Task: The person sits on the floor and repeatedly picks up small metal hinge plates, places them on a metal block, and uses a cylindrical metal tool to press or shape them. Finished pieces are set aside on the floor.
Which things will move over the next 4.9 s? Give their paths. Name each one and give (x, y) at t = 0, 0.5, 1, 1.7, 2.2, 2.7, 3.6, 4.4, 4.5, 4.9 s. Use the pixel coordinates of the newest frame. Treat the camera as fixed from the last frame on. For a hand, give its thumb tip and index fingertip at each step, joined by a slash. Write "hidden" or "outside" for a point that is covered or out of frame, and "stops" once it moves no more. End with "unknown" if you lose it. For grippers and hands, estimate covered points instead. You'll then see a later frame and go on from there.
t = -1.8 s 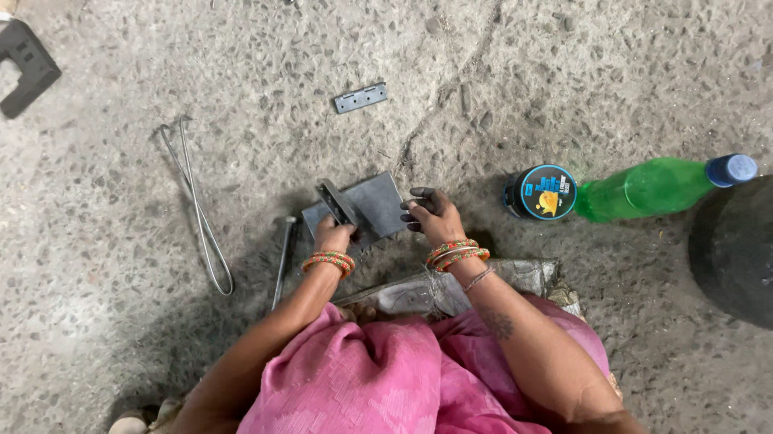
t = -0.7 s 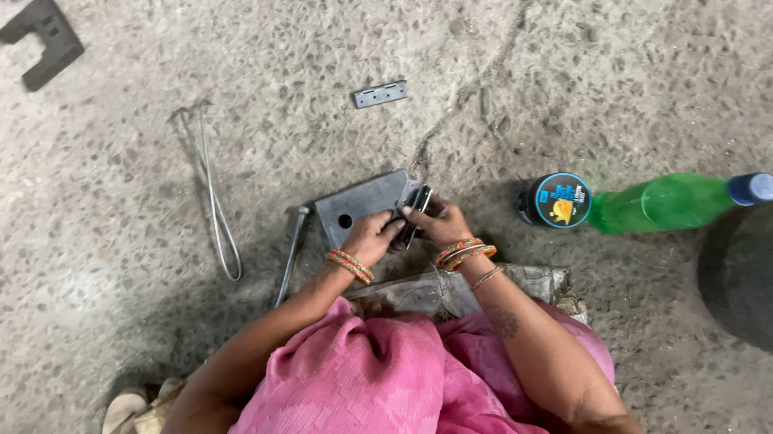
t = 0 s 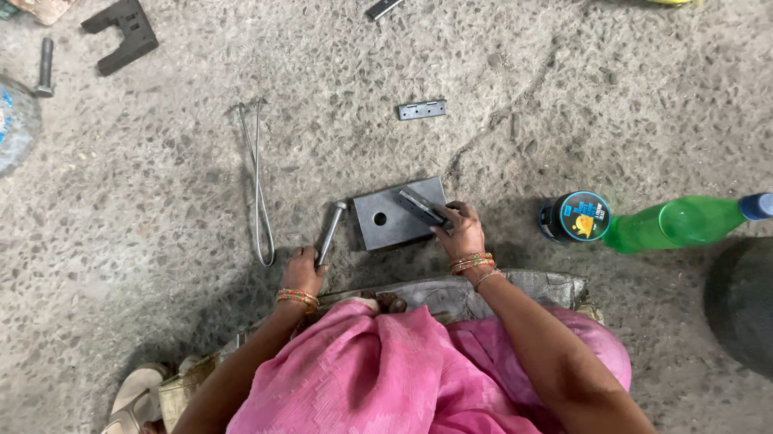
grey metal hinge: (425, 210) (426, 204) (426, 204) (435, 206) (449, 205) (451, 206) (451, 207) (431, 206) (428, 207) (433, 214)
long steel bolt: (327, 239) (333, 162) (400, 232) (386, 230) (394, 206) (403, 223) (401, 226) (378, 237) (380, 230) (400, 226)
left hand: (330, 262)/(316, 250) (342, 197)/(335, 198) (398, 252)/(385, 253) (378, 253)/(367, 250) (387, 237)/(376, 235) (396, 241)/(381, 245) (396, 243)/(380, 247) (369, 257)/(357, 263) (371, 252)/(358, 258) (398, 241)/(384, 245)
right hand: (434, 229)/(440, 206) (479, 215)/(487, 197) (468, 222)/(475, 203) (444, 227)/(441, 210) (451, 217)/(464, 201) (452, 221)/(468, 211) (453, 221)/(468, 211) (436, 227)/(437, 212) (425, 234)/(429, 217) (496, 206)/(496, 190)

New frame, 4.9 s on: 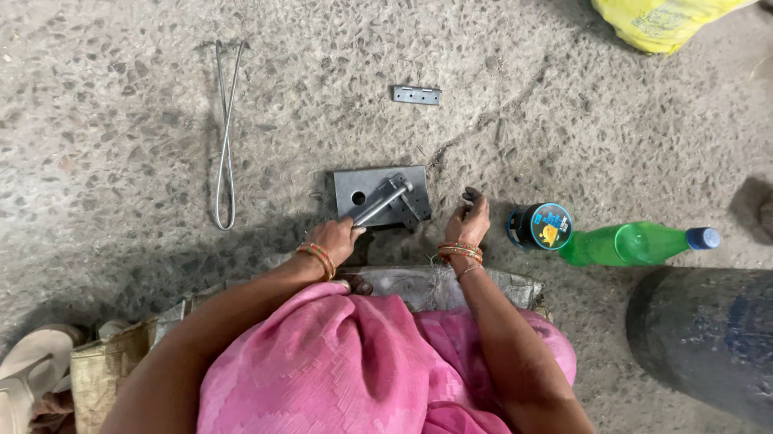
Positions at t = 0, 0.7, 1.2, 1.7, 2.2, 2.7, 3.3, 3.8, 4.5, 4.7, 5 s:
grey metal hinge: (407, 203) (398, 199) (413, 203) (424, 201) (425, 201) (422, 214) outside hidden hidden hidden hidden
long steel bolt: (377, 209) (345, 209) (349, 205) (383, 207) (374, 202) (292, 198) (287, 197) (302, 207) hidden hidden hidden
left hand: (367, 224)/(351, 226) (340, 229)/(326, 238) (340, 226)/(325, 236) (371, 224)/(352, 228) (361, 224)/(343, 230) (290, 212)/(280, 226) (309, 202)/(290, 213) (298, 227)/(275, 226) (405, 99)/(413, 89) (390, 109)/(400, 91) (393, 110)/(401, 95)
right hand: (467, 205)/(469, 189) (394, 229)/(408, 197) (428, 206)/(437, 203) (434, 205)/(444, 206) (433, 205)/(443, 206) (432, 212)/(432, 215) outside (483, 191)/(484, 183) (452, 201)/(447, 194) (447, 201)/(441, 194) (440, 208)/(436, 200)

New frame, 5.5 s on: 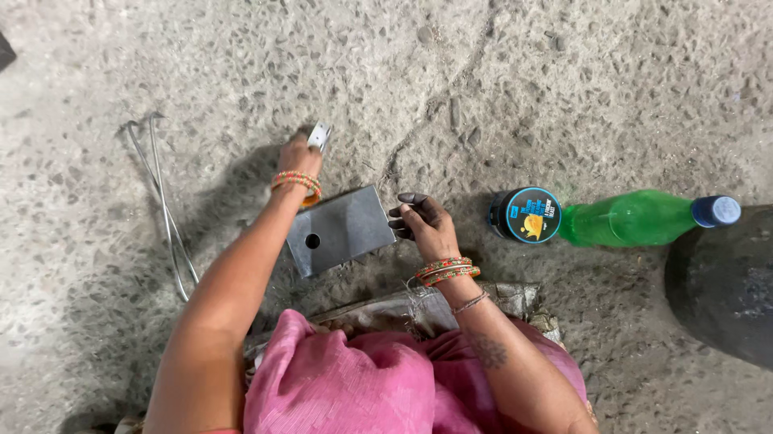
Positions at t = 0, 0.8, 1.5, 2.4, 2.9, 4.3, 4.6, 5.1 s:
grey metal hinge: (318, 139) (344, 212) (374, 224) (389, 206) (384, 204) (393, 210) (399, 205) (397, 204)
long steel bolt: hidden (252, 266) (252, 266) (262, 250) (274, 182) (350, 237) (351, 224) (360, 217)
left hand: (323, 146)/(313, 140) (344, 230)/(330, 215) (365, 240)/(353, 223) (274, 273)/(260, 261) (300, 228)/(292, 222) (343, 260)/(330, 259) (347, 254)/(332, 258) (349, 249)/(335, 252)
right hand: (406, 207)/(402, 199) (383, 221)/(384, 214) (380, 215)/(371, 217) (389, 218)/(400, 197) (394, 213)/(404, 205) (405, 210)/(414, 201) stops

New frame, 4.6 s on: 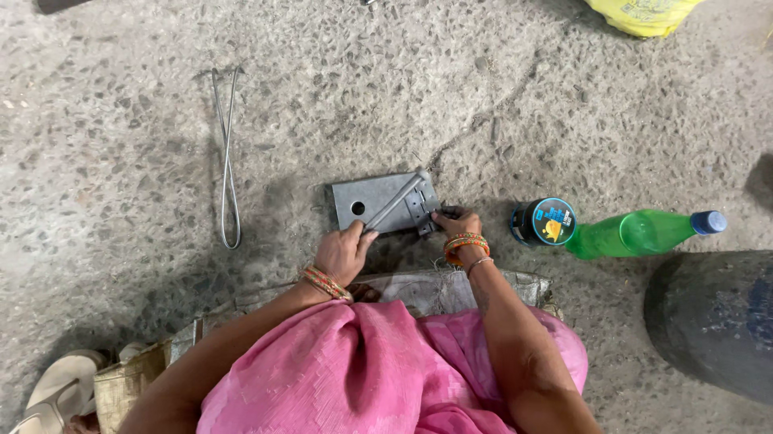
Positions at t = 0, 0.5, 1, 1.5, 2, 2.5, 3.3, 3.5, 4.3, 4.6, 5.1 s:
grey metal hinge: (423, 207) (422, 205) (422, 201) (417, 210) (561, 193) hidden hidden hidden hidden hidden hidden
long steel bolt: (389, 207) (398, 204) (392, 218) (291, 208) (296, 213) (294, 209) (289, 216) (289, 221) (278, 230) stops
brown cloth rag: (85, 425) (85, 425) (85, 425) (85, 425) (85, 425) (85, 425) (85, 425) (85, 425) (85, 425) (96, 395) (5, 401)
left hand: (375, 237)/(358, 239) (377, 233)/(361, 234) (370, 239)/(355, 239) (297, 223)/(289, 233) (305, 226)/(290, 230) (308, 221)/(294, 220) (281, 238)/(273, 231) (288, 243)/(279, 238) (217, 282)/(214, 276) (102, 370)/(89, 375) (3, 376)/outside
right hand: (430, 210)/(439, 208) (432, 212)/(440, 208) (431, 213)/(440, 209) (427, 214)/(432, 211) (581, 214)/(580, 214) outside (512, 216)/(513, 208) (513, 220)/(515, 210) (529, 212)/(522, 203) (527, 207)/(520, 197) (524, 206)/(525, 196)

